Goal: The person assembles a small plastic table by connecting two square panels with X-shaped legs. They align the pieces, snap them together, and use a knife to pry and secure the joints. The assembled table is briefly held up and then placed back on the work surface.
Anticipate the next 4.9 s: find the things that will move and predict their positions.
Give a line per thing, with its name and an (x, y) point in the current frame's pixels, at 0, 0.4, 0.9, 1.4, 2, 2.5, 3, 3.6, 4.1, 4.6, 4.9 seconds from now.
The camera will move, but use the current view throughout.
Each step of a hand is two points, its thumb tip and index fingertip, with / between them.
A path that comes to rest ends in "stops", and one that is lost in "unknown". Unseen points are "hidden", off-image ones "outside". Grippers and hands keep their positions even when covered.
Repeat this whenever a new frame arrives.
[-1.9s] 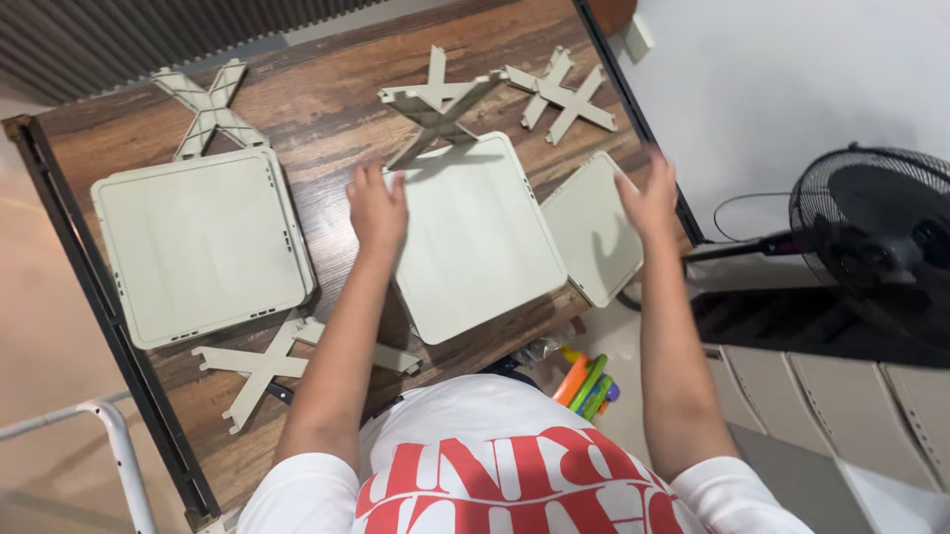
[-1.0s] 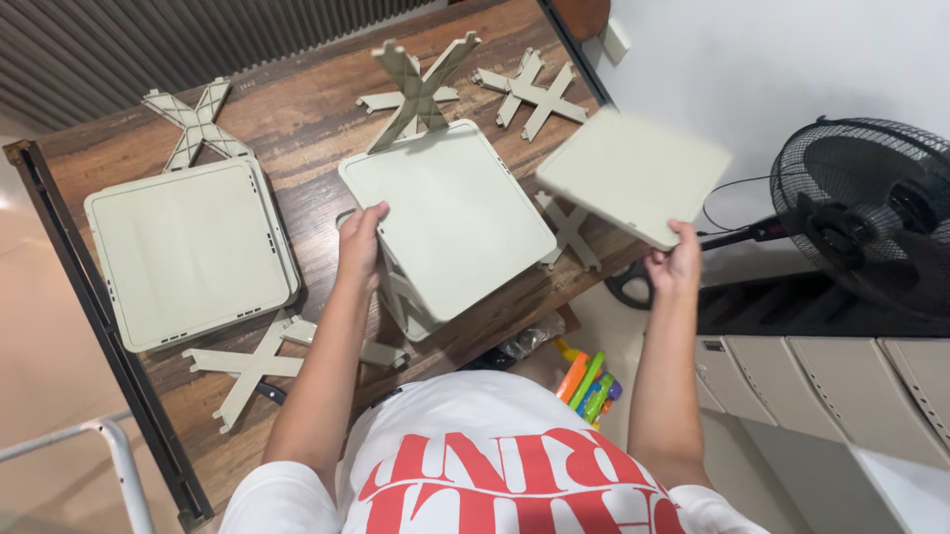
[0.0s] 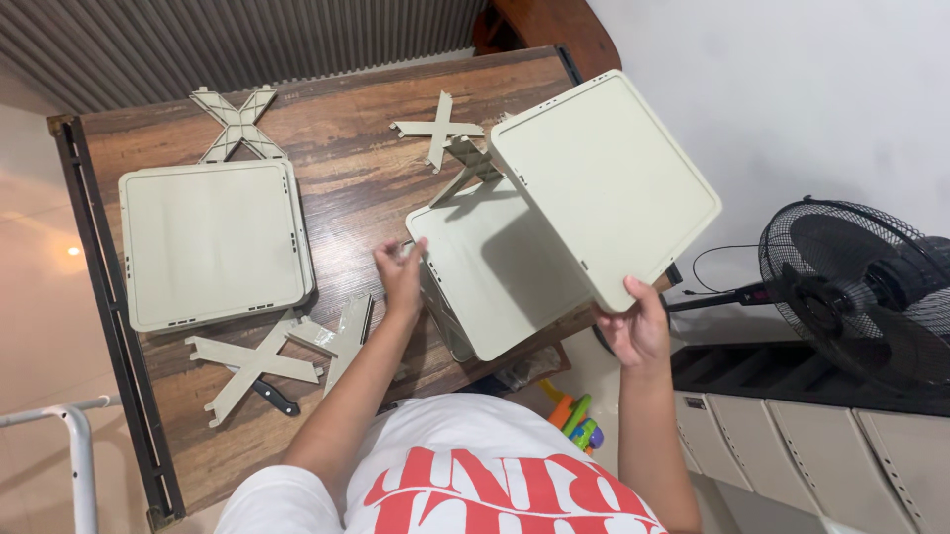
square pale green plastic panel: (606, 190) (595, 205) (599, 234) (679, 237) (584, 216) (590, 214) (634, 217) (563, 234) (597, 207) (652, 179) (621, 183)
partly assembled tiered plastic table: (497, 270) (489, 281) (478, 281) (495, 231) (484, 244) (480, 247) (476, 242) (477, 245) (461, 250) (483, 243) (485, 243)
left hand: (423, 244)/(399, 239) (429, 158)/(441, 149) (474, 147)/(482, 174) (432, 191)/(427, 177) (420, 236)/(400, 225) (422, 234)/(400, 224) (368, 209)/(374, 202) (367, 197)/(398, 189) (375, 161)/(407, 195) (389, 160)/(403, 197) (375, 167)/(402, 201)
right hand: (630, 278)/(611, 264) (618, 308)/(603, 287) (630, 331)/(614, 308) (673, 326)/(651, 317) (676, 289)/(623, 264) (677, 277)/(633, 249) (746, 327)/(749, 302) (652, 332)/(614, 319) (579, 315)/(555, 301) (636, 286)/(630, 251) (631, 286)/(619, 268)

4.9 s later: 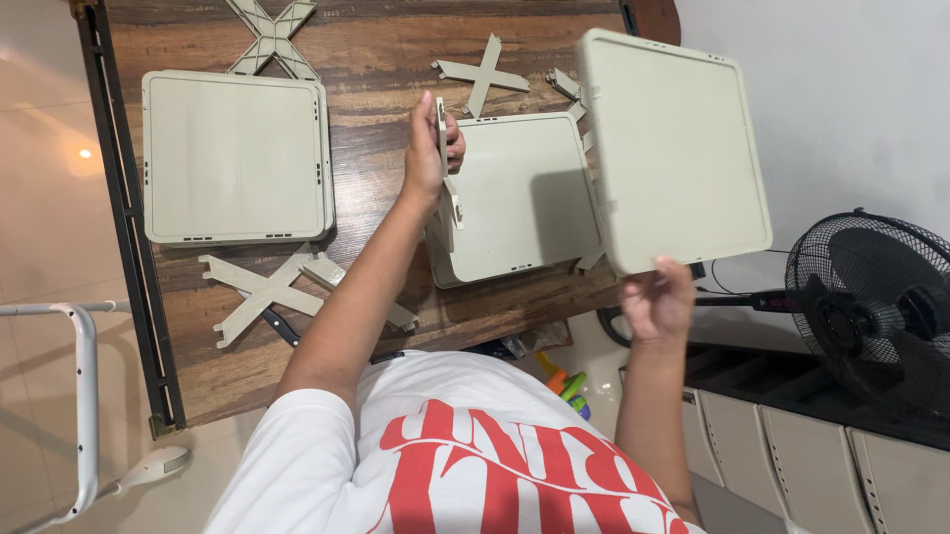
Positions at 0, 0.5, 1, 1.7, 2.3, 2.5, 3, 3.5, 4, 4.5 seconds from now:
square pale green plastic panel: (675, 151) (528, 171) (592, 140) (607, 139) (588, 144) (612, 151) (599, 160) (589, 161) stops
partly assembled tiered plastic table: (518, 197) (509, 215) (518, 219) (519, 214) (516, 213) (521, 219) (496, 252) (485, 260) (494, 262) (496, 263)
left hand: (422, 95)/(443, 138) (417, 98)/(457, 135) (514, 107)/(522, 122) (517, 106)/(524, 123) (514, 101)/(519, 124) (485, 91)/(532, 91) (483, 113)/(502, 129) (472, 123)/(492, 138) (480, 123)/(492, 146) (479, 123)/(489, 150)
right hand: (661, 261)/(652, 242) (622, 232)/(606, 220) (690, 208)/(604, 188) (703, 215)/(619, 190) (679, 229)/(630, 196) (666, 244)/(637, 224) (591, 260)/(570, 262) (571, 267)/(555, 266) (579, 263)/(562, 268) (579, 266)/(564, 265)

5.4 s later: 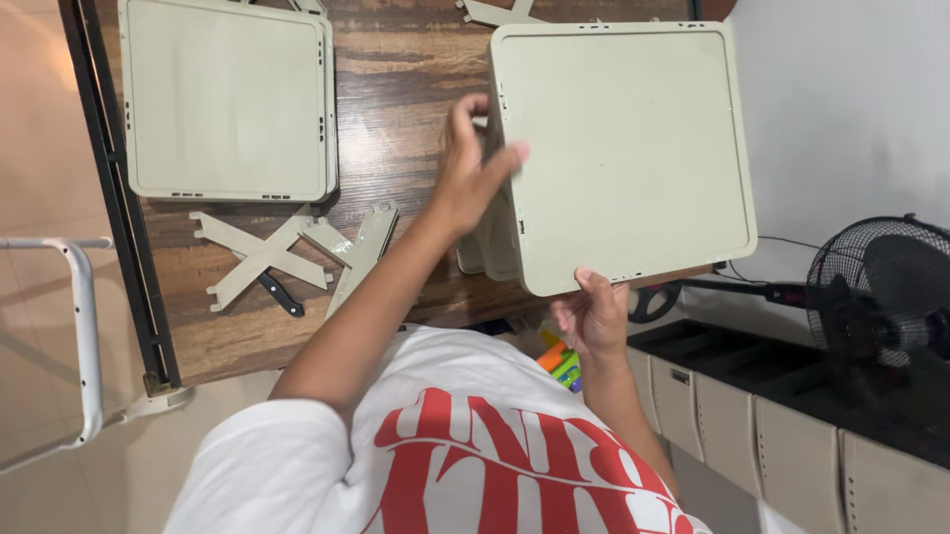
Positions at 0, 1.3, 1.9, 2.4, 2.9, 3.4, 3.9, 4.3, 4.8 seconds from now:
square pale green plastic panel: (620, 156) (597, 151) (534, 152) (605, 162) (604, 124) (594, 95) (580, 100) (578, 111) (584, 119)
X-shaped plastic leg: (636, 238) (636, 238) (636, 238) (635, 223) (638, 243) (689, 245) (670, 215) (674, 219) (653, 218)
left hand: (524, 156)/(485, 108) (474, 101)/(488, 91) (418, 101)/(403, 83) (558, 314)/(589, 229) (551, 271)/(580, 221) (553, 246)/(579, 199) (555, 222)/(566, 176) (574, 212)/(568, 170) (571, 209)/(563, 169)
right hand: (585, 272)/(579, 251) (569, 265)/(561, 240) (628, 252)/(630, 244) (595, 231)/(633, 228) (602, 248)/(632, 241) (649, 242)/(674, 239) (629, 222)/(658, 217) (630, 224)/(658, 223) (573, 238)/(588, 215)

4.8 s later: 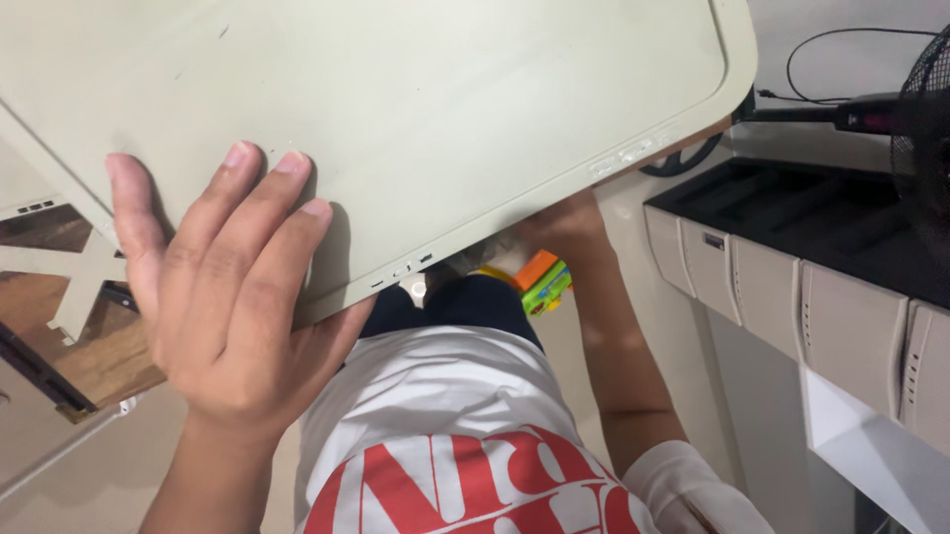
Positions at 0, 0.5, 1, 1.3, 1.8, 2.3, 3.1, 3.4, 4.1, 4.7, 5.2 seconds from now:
square pale green plastic panel: (356, 74) (387, 65) (337, 67) (357, 68) (362, 92) (356, 91) (351, 94) (352, 104) (368, 96) (400, 77) (392, 72)
X-shaped plastic leg: (620, 189) (573, 202) (517, 217) (506, 295) hidden hidden hidden hidden hidden (448, 347) (431, 355)
left hand: (384, 257)/(317, 209) (383, 258)/(311, 200) (366, 241)/(305, 177) (362, 262)/(304, 175) (350, 268)/(288, 194) (361, 270)/(291, 203) (348, 271)/(286, 204) (347, 270)/(293, 207) (359, 261)/(348, 192) (385, 228)/(397, 169) (371, 248)/(380, 187)
right hand: (505, 199)/(516, 168) (509, 193)/(507, 175) (489, 206)/(529, 140) (548, 170)/(605, 152) (494, 136)/(515, 106) (500, 131)/(510, 104) (474, 144)/(486, 115) (498, 134)/(514, 102) (473, 159)/(502, 110) (456, 158)/(508, 91) (461, 167)/(511, 92)

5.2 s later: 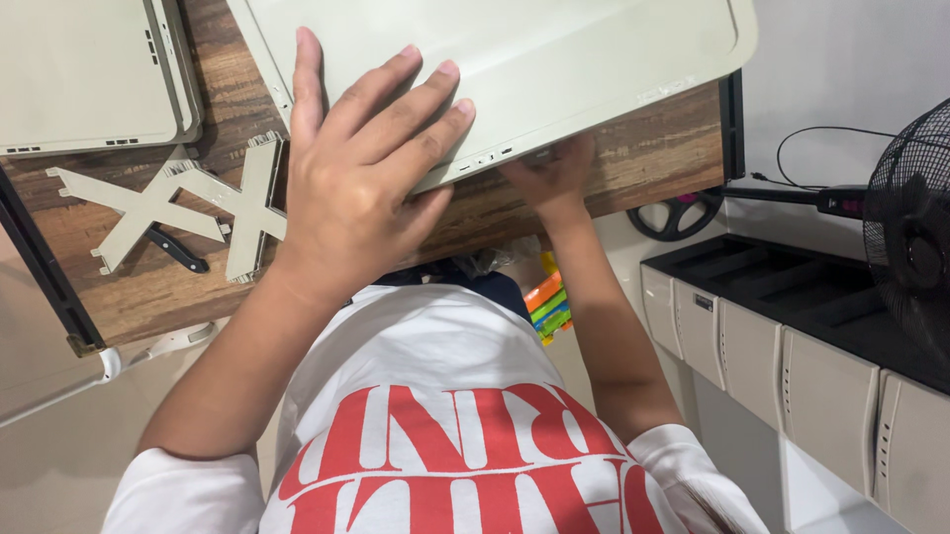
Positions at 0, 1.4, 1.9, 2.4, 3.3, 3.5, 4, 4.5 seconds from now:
square pale green plastic panel: (482, 27) outside (495, 132) (494, 116) outside outside outside outside
X-shaped plastic leg: (534, 157) (490, 146) (490, 130) (501, 127) (498, 140) (514, 143) (513, 145) (534, 155)
left hand: (432, 182)/(458, 116) outside (683, 1)/(647, 24) (661, 7)/(633, 31) (685, 1)/(638, 15) outside/(647, 0) (698, 6)/(644, 18) (711, 28)/(657, 31)
right hand: (498, 154)/(549, 92) (476, 156)/(561, 80) (471, 178)/(533, 96) (484, 174)/(540, 102) (478, 152)/(522, 103) (490, 149)/(539, 100) (483, 144)/(536, 96) (496, 152)/(551, 95)

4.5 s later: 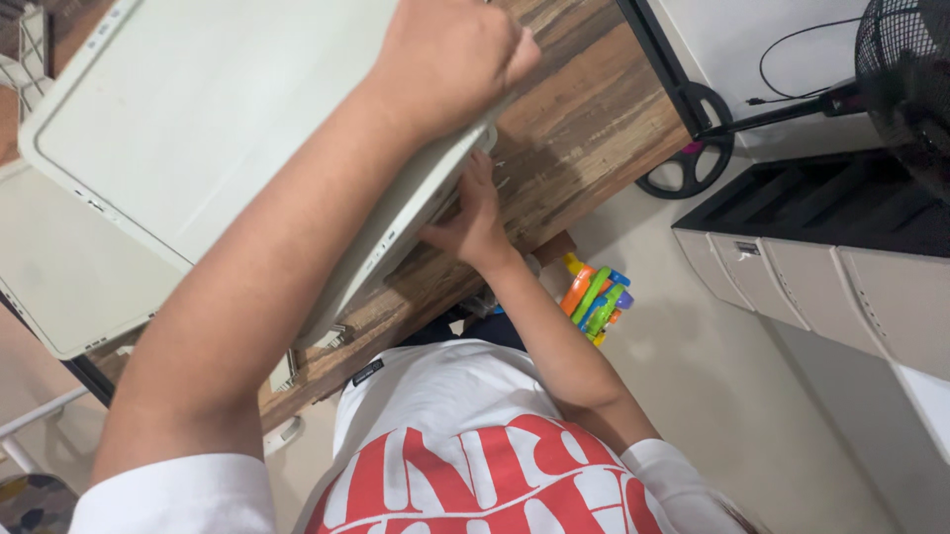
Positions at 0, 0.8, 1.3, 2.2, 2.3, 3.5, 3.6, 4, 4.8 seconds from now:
square pale green plastic panel: (245, 111) (245, 74) (241, 59) (220, 76) (222, 85) (341, 104) stops
X-shaped plastic leg: (442, 205) hidden hidden hidden hidden (440, 152) stops
black-handled knife: hidden hidden hidden hidden hidden hidden (244, 342) (247, 354) (477, 297)
left hand: (530, 37)/(491, 57) (494, 40)/(506, 44) (468, 120)/(499, 47) (481, 147)/(485, 41) (474, 145)/(487, 42) (256, 346)/(244, 343) (253, 343)/(233, 343) (265, 354)/(235, 359) (455, 355)/(441, 355)
right hand: (405, 217)/(432, 148) (414, 205)/(425, 166) (416, 192)/(426, 154) (424, 227)/(434, 160) (437, 225)/(447, 150) (537, 127)/(538, 113) (539, 143)/(541, 128) (543, 177)/(537, 174) (479, 314)/(479, 292)

